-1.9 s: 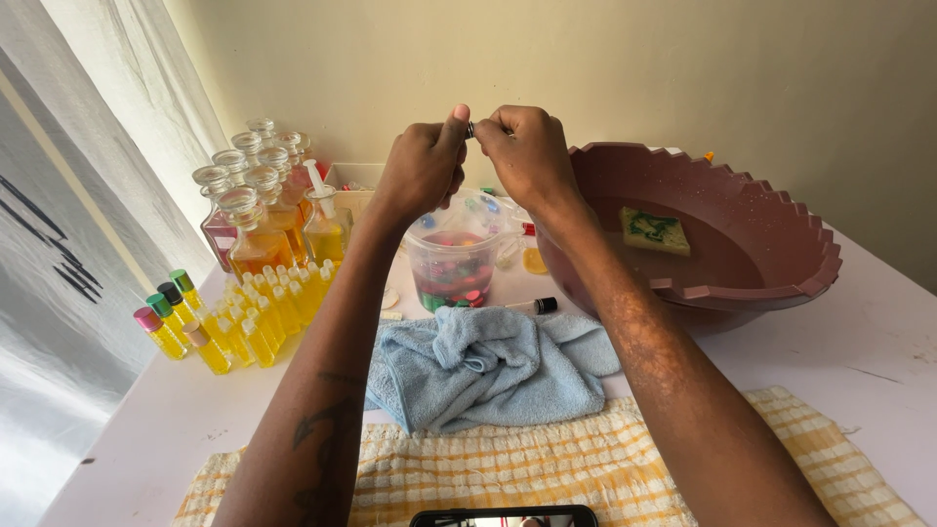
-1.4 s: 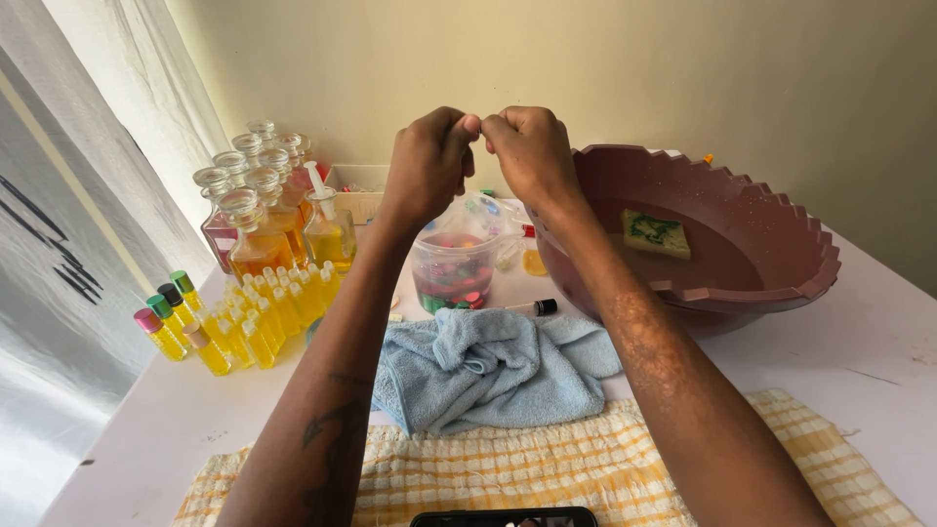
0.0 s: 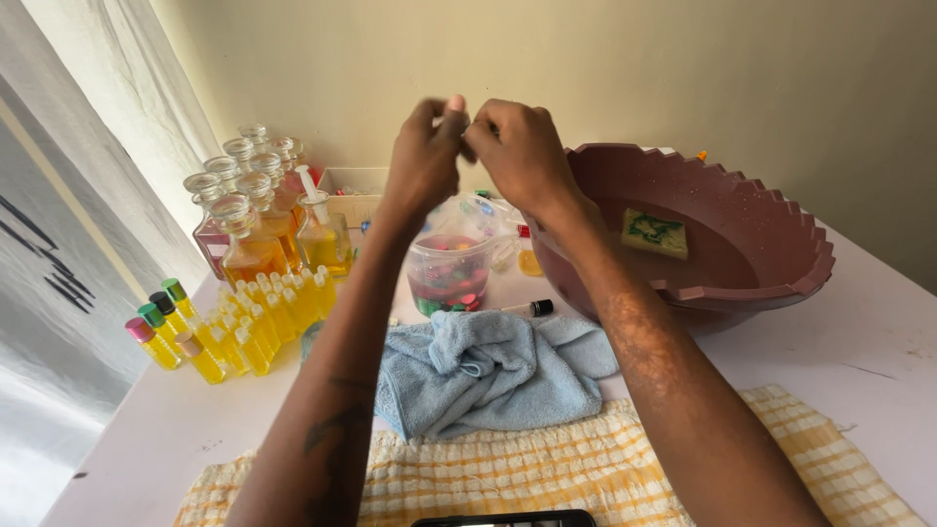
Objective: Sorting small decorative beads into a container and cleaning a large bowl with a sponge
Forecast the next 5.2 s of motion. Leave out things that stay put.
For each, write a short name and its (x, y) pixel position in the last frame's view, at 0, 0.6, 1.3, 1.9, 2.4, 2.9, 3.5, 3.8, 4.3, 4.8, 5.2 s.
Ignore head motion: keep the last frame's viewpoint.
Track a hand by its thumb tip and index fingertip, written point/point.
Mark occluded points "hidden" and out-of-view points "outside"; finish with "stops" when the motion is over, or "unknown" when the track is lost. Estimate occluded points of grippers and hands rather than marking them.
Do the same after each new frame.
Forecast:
small wire brush with white tip: (468, 127) (462, 132) (481, 139) (481, 152) (482, 153) (473, 169) (462, 167) (467, 177) (466, 158) (466, 172) (463, 151)
small black bottle cap: (464, 143) (452, 135) hidden hidden hidden (456, 181) (457, 184) (458, 186) (458, 184) (458, 182) (448, 151)
left hand: (461, 97)/(466, 120) (457, 114)/(448, 156) (444, 242)/(445, 228) (455, 260)/(463, 245) (465, 217)/(458, 204) (460, 195)/(461, 188) (458, 163)/(460, 165) (454, 190)/(460, 191) (458, 146)/(461, 165) (453, 193)/(457, 188) (457, 163)/(448, 154)
right hand: (470, 130)/(475, 149) (465, 130)/(484, 143) (506, 137)/(498, 166) (499, 157)/(493, 164) (496, 145)/(492, 146) (473, 167)/(467, 177) (470, 171)/(474, 181) (480, 172)/(481, 187) (468, 165)/(471, 173) (471, 166)/(483, 166) (467, 150)/(475, 161)

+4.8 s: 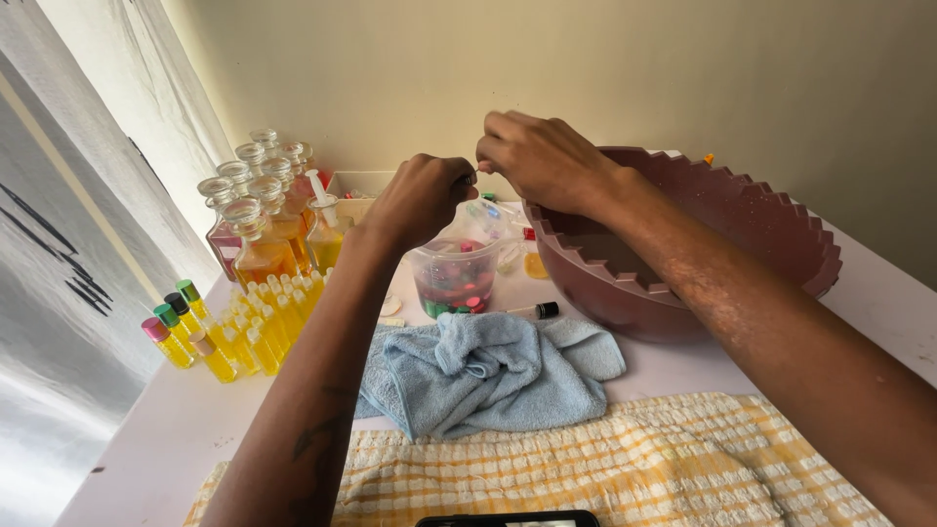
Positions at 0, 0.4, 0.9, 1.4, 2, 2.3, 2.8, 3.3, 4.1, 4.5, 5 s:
small wire brush with white tip: (479, 168) (476, 148) (474, 151) (470, 163) (479, 150) (464, 156) (469, 154) (474, 151) (476, 145) (465, 141) (477, 147)
small black bottle cap: (470, 179) (461, 148) (461, 167) (442, 151) (463, 152) (436, 137) (447, 148) (457, 159) hidden hidden hidden
left hand: (465, 189)/(469, 184) (470, 160)/(461, 151) (466, 177)/(461, 164) (459, 159)/(451, 148) (477, 161)/(470, 158) (455, 141)/(445, 137) (478, 134)/(471, 147) (469, 166)/(463, 160) (468, 250)/(453, 238) (481, 247)/(463, 242) (470, 233)/(474, 230)
right hand: (483, 163)/(495, 162) (480, 147)/(487, 158) (476, 137)/(490, 136) (490, 170)/(497, 184) (482, 148)/(493, 150) (473, 167)/(482, 178) (486, 142)/(491, 150) (485, 139)/(502, 143) (496, 139)/(497, 142) (483, 142)/(488, 147) (497, 143)/(491, 139)

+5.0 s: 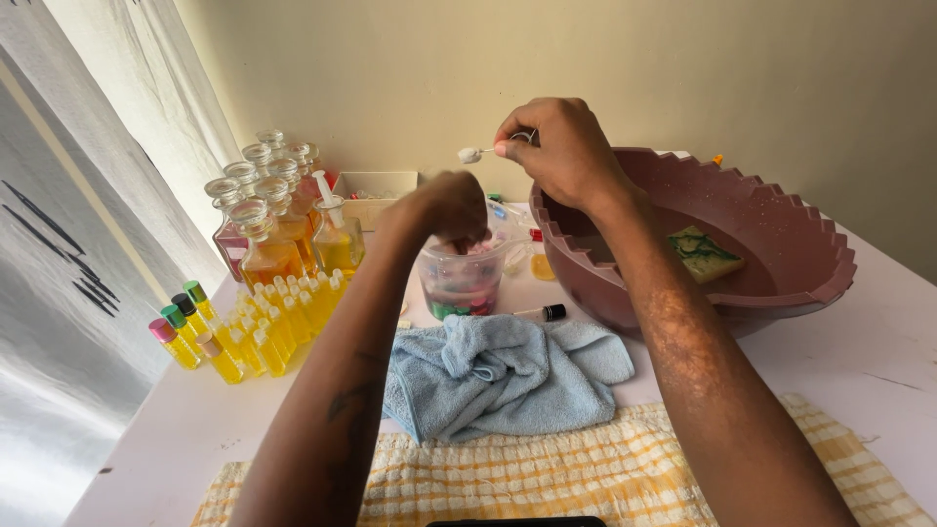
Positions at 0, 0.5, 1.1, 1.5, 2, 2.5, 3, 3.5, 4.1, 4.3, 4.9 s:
small wire brush with white tip: (482, 151) (486, 152) (484, 144) (478, 142) (487, 140) (468, 144) (471, 141) (483, 123) (497, 131) (496, 163) (483, 169)
small black bottle cap: hidden (463, 169) (472, 152) (467, 150) (461, 149) (455, 147) (457, 137) (459, 125) (480, 131) (479, 163) (479, 173)
left hand: (474, 237)/(479, 234) (471, 188)/(463, 183) (469, 139)/(472, 165) (469, 133)/(472, 156) (473, 134)/(463, 145) (455, 123)/(455, 169) (460, 117)/(461, 163) (475, 124)/(471, 132) (488, 137)/(474, 139) (487, 166)/(487, 164) (476, 162)/(478, 193)
right hand: (502, 147)/(497, 143) (500, 139)/(498, 145) (498, 136)/(496, 144) (481, 142)/(484, 142) (493, 139)/(494, 139) (475, 143)/(480, 143) (482, 139)/(485, 139) (495, 120)/(490, 121) (505, 128)/(505, 145) (506, 161)/(497, 166) (490, 163)/(501, 172)

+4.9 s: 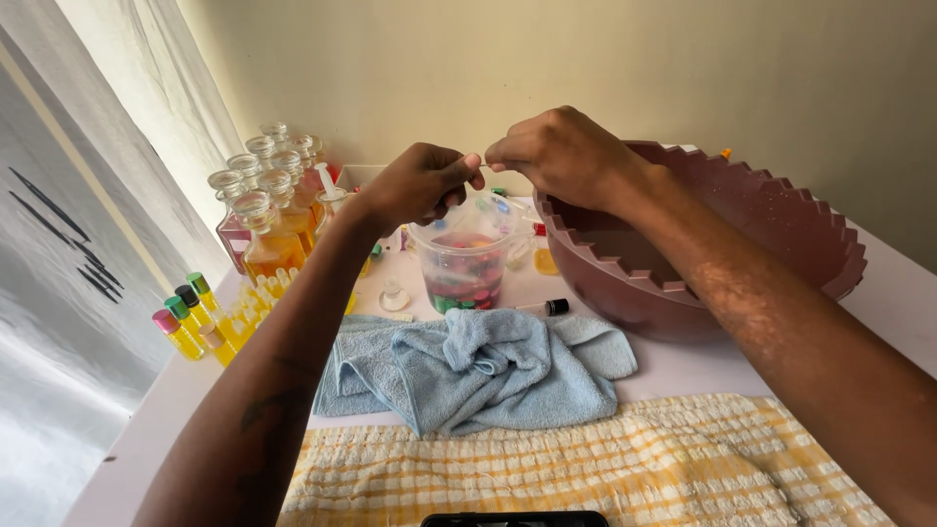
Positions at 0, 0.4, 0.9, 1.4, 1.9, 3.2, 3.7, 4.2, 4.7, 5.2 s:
small wire brush with white tip: (485, 165) (497, 175) (516, 153) (519, 184) (520, 184) (490, 177) (498, 175) (506, 162) (495, 190) (501, 160)
small black bottle cap: (480, 170) (480, 177) hidden hidden hidden (481, 188) (483, 180) (493, 162) (486, 195) (486, 154)
left hand: (477, 159)/(480, 190) (482, 186)/(479, 177) (486, 226)/(465, 225) (480, 245)/(484, 240) (478, 245)/(481, 241) (486, 201)/(479, 211) (497, 192)/(495, 190) (497, 172)/(500, 169) (496, 200)/(478, 220) (497, 156)/(494, 159)
right hand: (491, 160)/(503, 168) (513, 171)/(504, 177) (536, 149)/(534, 161) (541, 178)/(540, 192) (543, 179)/(541, 191) (499, 167)/(506, 164) (504, 166)/(505, 166) (516, 160)/(509, 164) (499, 178)/(509, 177) (508, 164)/(519, 170)

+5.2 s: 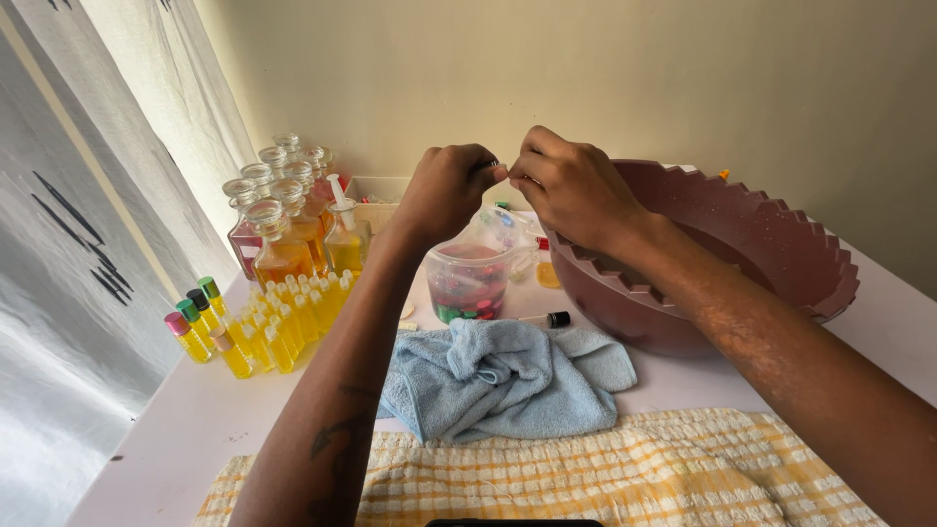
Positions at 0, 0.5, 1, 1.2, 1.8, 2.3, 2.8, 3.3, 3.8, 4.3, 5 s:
small wire brush with white tip: (508, 173) (506, 191) (498, 184) (495, 182) (485, 173) (483, 154) (498, 170) (491, 179) (491, 183) (507, 182) (499, 167)
small black bottle cap: (493, 167) (496, 197) hidden hidden hidden (468, 165) (473, 191) (478, 214) (477, 186) (474, 181) (487, 171)
left hand: (504, 169)/(500, 172) (500, 206)/(499, 221) (501, 171)/(498, 175) (497, 190)/(497, 199) (477, 164)/(474, 173) (474, 180)/(477, 170) (475, 256)/(485, 249) (477, 218)/(480, 207) (487, 197)/(494, 184) (485, 198)/(492, 184) (499, 183)/(493, 170)
right hand: (514, 177)/(525, 183) (505, 176)/(519, 191) (518, 192)/(524, 200) (513, 192)/(523, 196) (499, 180)/(505, 194) (503, 163)/(502, 166) (522, 191)/(500, 152) (518, 175)/(508, 176) (495, 183)/(495, 190) (494, 186)/(489, 167) (507, 167)/(505, 168)

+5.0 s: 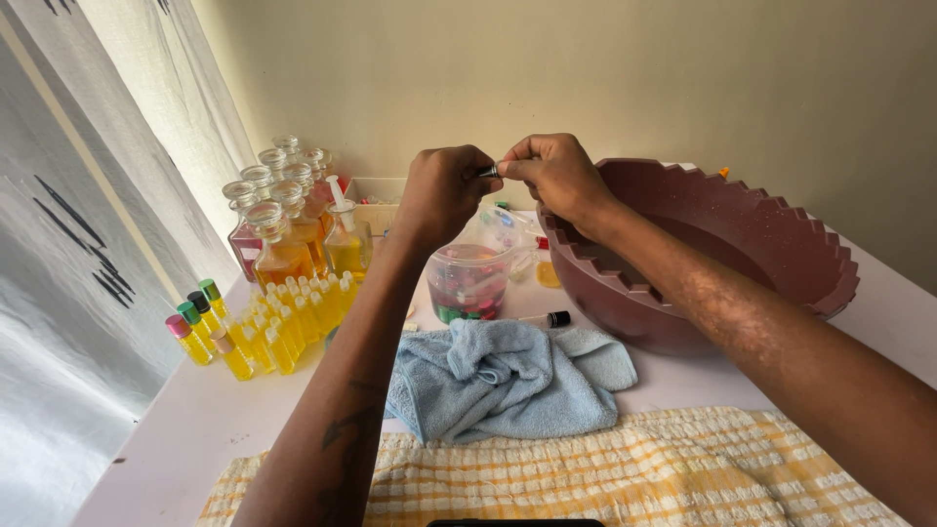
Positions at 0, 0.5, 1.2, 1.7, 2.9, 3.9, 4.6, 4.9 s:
left hand: (498, 183)/(492, 170) (496, 161)/(498, 169) (499, 142)/(482, 173) (483, 136)/(479, 184) (480, 128)/(481, 176) (475, 134)/(487, 171) (481, 120)/(482, 157) (490, 124)/(485, 142)
right hand: (505, 167)/(504, 168) (500, 155)/(502, 149) (501, 164)/(501, 165) (493, 162)/(496, 168) (497, 165)/(493, 155) (495, 157)/(489, 158) (492, 165)/(496, 171) (492, 157)/(485, 173)

